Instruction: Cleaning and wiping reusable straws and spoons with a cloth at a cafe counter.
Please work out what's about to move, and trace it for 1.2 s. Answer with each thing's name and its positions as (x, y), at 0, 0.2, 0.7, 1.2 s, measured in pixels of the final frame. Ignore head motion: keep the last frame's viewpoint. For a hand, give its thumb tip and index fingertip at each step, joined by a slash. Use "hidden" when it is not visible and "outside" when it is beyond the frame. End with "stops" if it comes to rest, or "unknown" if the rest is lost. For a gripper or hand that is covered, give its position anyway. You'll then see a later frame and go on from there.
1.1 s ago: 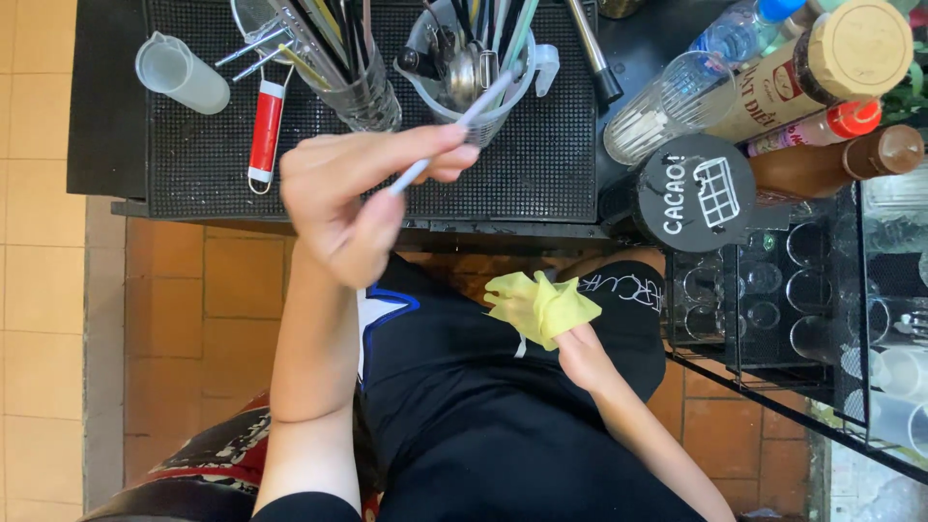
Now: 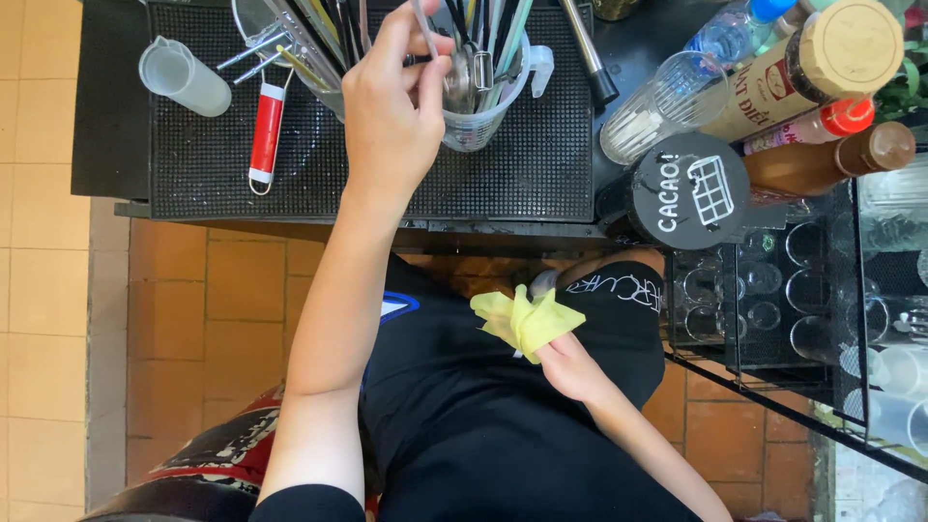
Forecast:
pale lavender reusable straw: (431, 39) (437, 46) (440, 56) hidden
left hand: (439, 57)/(432, 2) (452, 67)/(447, 48) (456, 72)/(461, 51) (465, 79)/(464, 66)

